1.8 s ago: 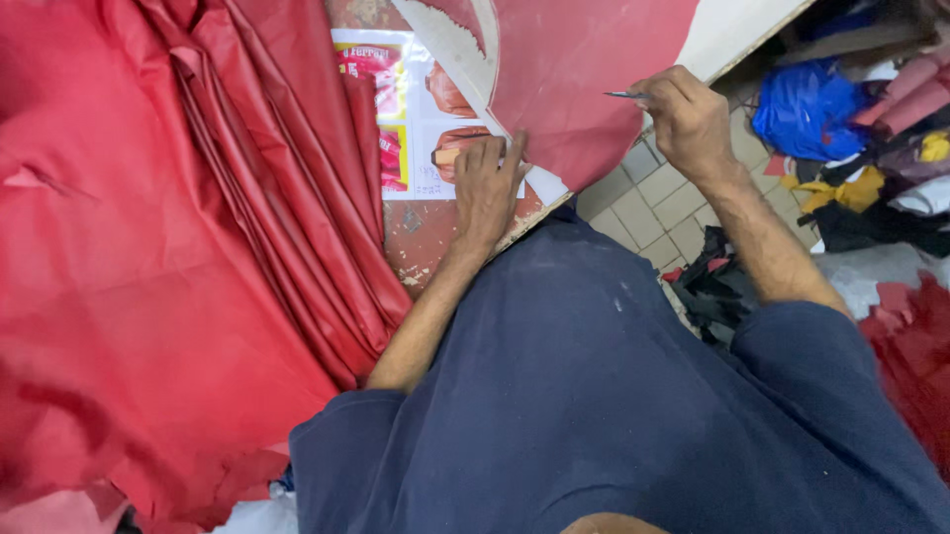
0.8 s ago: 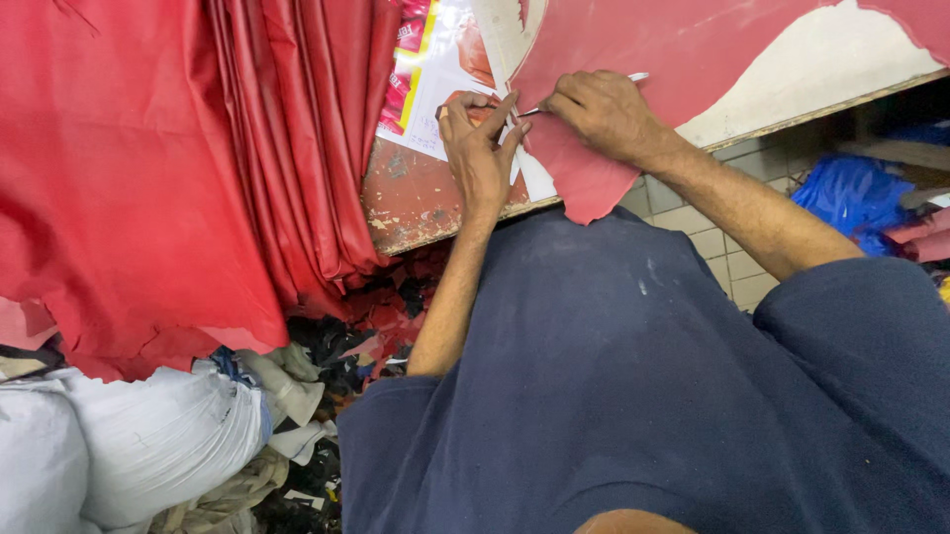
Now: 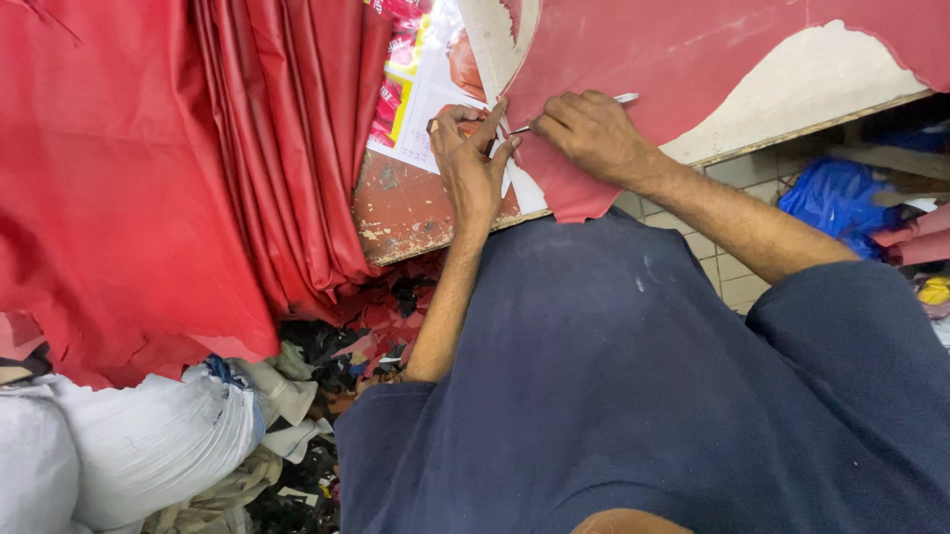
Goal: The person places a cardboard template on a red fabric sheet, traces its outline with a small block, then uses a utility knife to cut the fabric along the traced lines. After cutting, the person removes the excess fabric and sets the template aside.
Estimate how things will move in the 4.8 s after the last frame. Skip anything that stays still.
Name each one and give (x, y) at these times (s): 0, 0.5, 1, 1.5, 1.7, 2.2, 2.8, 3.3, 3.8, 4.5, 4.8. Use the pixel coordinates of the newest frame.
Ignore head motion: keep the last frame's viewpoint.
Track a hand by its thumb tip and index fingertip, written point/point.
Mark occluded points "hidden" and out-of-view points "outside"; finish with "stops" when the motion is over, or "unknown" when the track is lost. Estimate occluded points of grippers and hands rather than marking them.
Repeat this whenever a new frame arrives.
blue utility knife: (572, 114) (575, 111) (653, 78) (816, 12) outside outside (808, 122) outside outside outside outside
red leather panel with curved edge: (623, 37) (623, 37) (623, 37) (623, 37) (623, 37) (623, 37) outside outside outside outside outside
left hand: (520, 143)/(506, 104) (520, 141)/(511, 106) (519, 143)/(509, 107) (520, 144)/(512, 105) (520, 143)/(512, 105) (521, 147)/(512, 104) (536, 76)/(518, 77) outside outside outside outside
right hand: (551, 134)/(546, 125) (555, 137)/(544, 122) (630, 99)/(619, 90) (784, 37)/(766, 29) (836, 21)/(824, 14) (873, 12)/outside (807, 129)/(815, 107) outside outside outside outside

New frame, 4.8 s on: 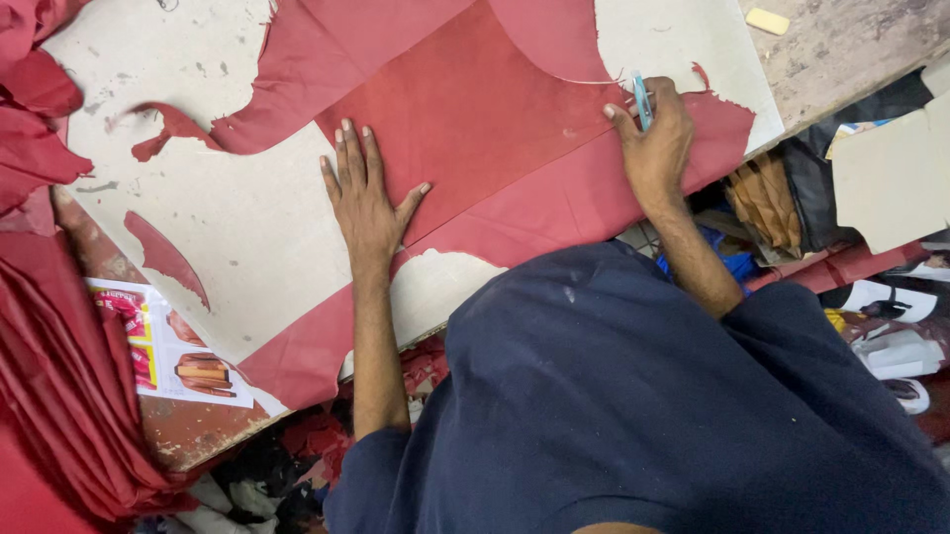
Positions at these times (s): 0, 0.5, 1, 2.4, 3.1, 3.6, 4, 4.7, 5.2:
blue utility knife: (641, 101) (605, 166) (608, 161) (610, 159) (488, 224) (448, 229) (465, 212) (725, 72) (632, 105)
left hand: (433, 184)/(362, 128) (433, 183)/(362, 127) (434, 185)/(360, 128) (406, 195)/(370, 142) (406, 242)/(397, 185) (406, 238)/(396, 184) (403, 242)/(395, 185) (407, 242)/(398, 184) (584, 144)/(600, 103)
right hand: (608, 108)/(642, 92) (615, 171)/(605, 132) (618, 166)/(606, 132) (617, 160)/(606, 135) (474, 238)/(453, 232) (430, 247)/(420, 243) (453, 237)/(439, 227) (699, 98)/(682, 90) (630, 108)/(633, 93)

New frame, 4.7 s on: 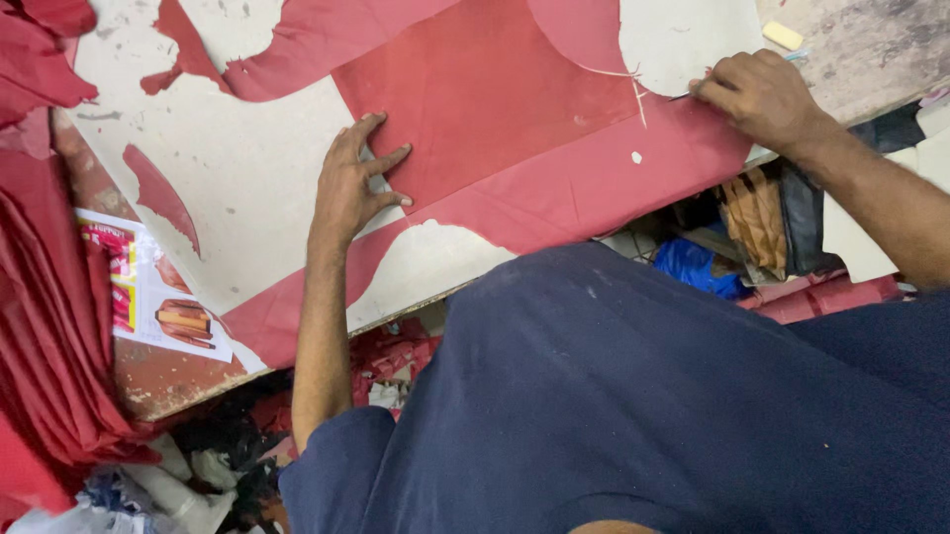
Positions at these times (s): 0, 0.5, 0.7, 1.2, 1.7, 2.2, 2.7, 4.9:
blue utility knife: (738, 77) (644, 99) (638, 97) (599, 54) outside (608, 83) (687, 53) hidden
ragged red leather offcut: (364, 22) (364, 22) (364, 22) (364, 22) (364, 22) (364, 22) (364, 22) outside
left hand: (410, 208)/(408, 148) (594, 133)/(615, 93) (602, 124)/(617, 84) (528, 70)/(523, 10) (527, 68)/outside (533, 85)/outside (500, 89)/(462, 4) outside
right hand: (710, 101)/(694, 91) (644, 101)/(648, 86) (642, 119)/(647, 106) (603, 57)/(606, 41) (532, 2)/outside (617, 101)/(603, 76) (673, 56)/(653, 48) unknown

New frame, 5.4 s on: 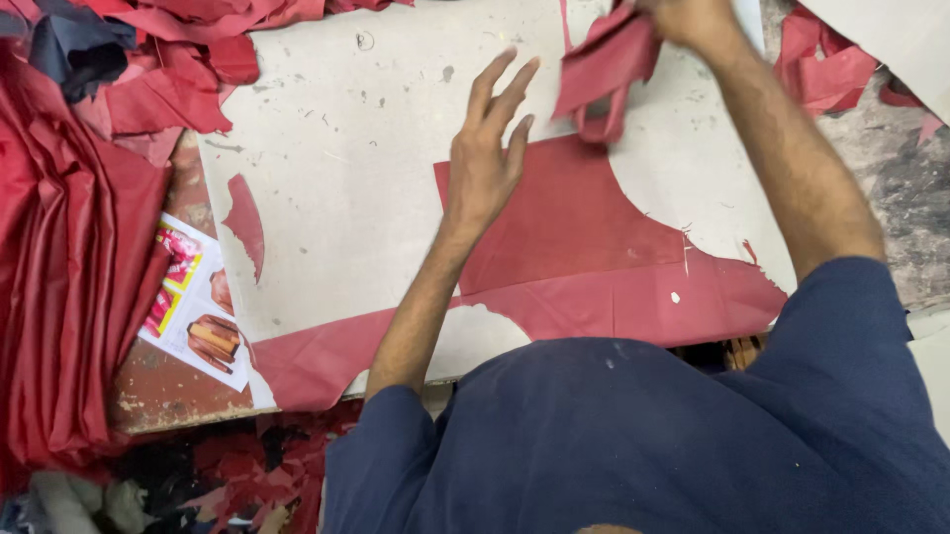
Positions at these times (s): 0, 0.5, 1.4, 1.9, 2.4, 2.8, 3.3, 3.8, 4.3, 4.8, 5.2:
blue utility knife: hidden (642, 73) (665, 99) stops
long red leather offcut with small hole: (609, 304) (609, 304) (609, 304) (609, 304) (609, 304) (597, 311) (611, 304) (528, 215) (555, 213) (383, 157) outside
left hand: (522, 122)/(531, 73) (461, 242)/(435, 228) unknown
right hand: (621, 14)/(627, 6) (634, 93)/(657, 37) (681, 285)/(732, 254) (665, 288)/(694, 263) (662, 289)/(683, 267) (704, 288)/(718, 263) (745, 281)/(758, 266) unknown

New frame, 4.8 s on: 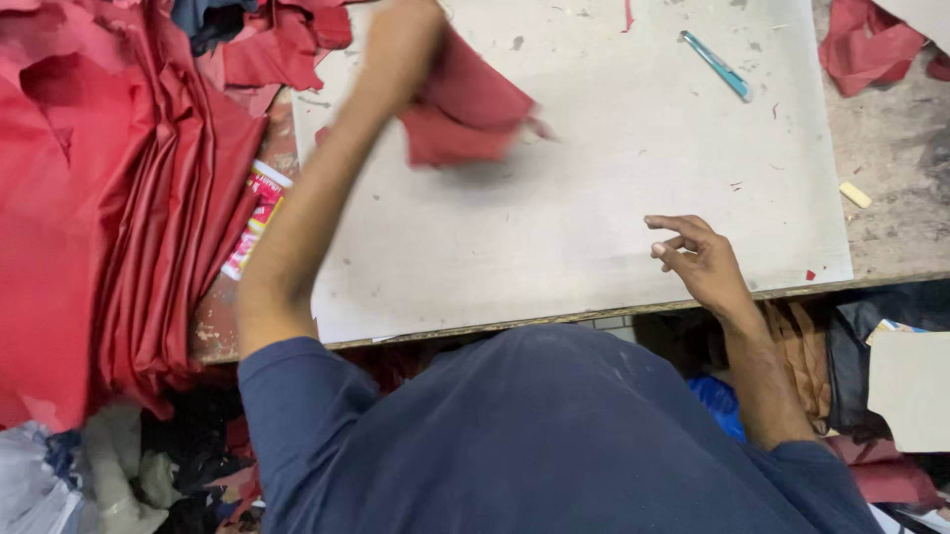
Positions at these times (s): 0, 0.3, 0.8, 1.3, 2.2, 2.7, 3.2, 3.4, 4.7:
blue utility knife: (717, 67) (717, 67) (791, 61) (894, 84) stops
long red leather offcut with small hole: (463, 107) outside hidden hidden hidden hidden hidden hidden hidden
large red leather hide: outside outside outside outside (448, 182) (471, 184) (604, 192) (565, 235) (535, 79)
left hand: (436, 59)/(434, 55) outside outside outside (427, 344)/(431, 333) (418, 237)/(481, 195) (324, 214)/(327, 200) (300, 267)/(291, 264) unknown
right hand: (650, 245)/(642, 218) (699, 178)/(697, 150) (807, 81)/(806, 69) (792, 82)/(801, 61) (505, 134)/(536, 80) unknown

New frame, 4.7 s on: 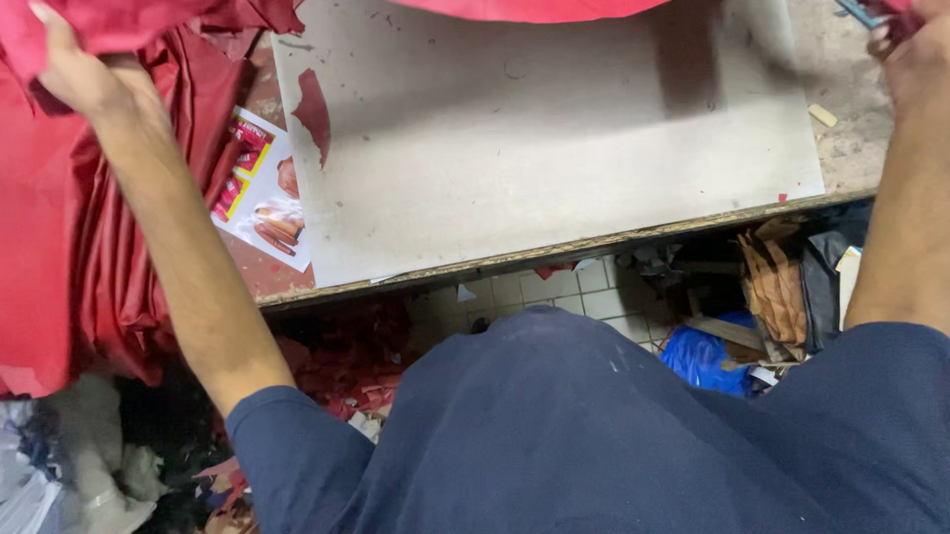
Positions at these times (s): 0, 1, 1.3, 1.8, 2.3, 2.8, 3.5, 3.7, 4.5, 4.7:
large red leather hide: (520, 7) (498, 157) (485, 160) (477, 153) (524, 135) (549, 144) (549, 144) (549, 144) (502, 136) (505, 133)
right hand: outside (784, 155)/(819, 125) (758, 158)/(788, 150) (474, 134)/(514, 84) (356, 259)/(333, 209) (727, 140)/(754, 104) (735, 145)/(751, 105) (735, 141)/(752, 104) (555, 182)/(563, 141) (696, 135)/(735, 105)

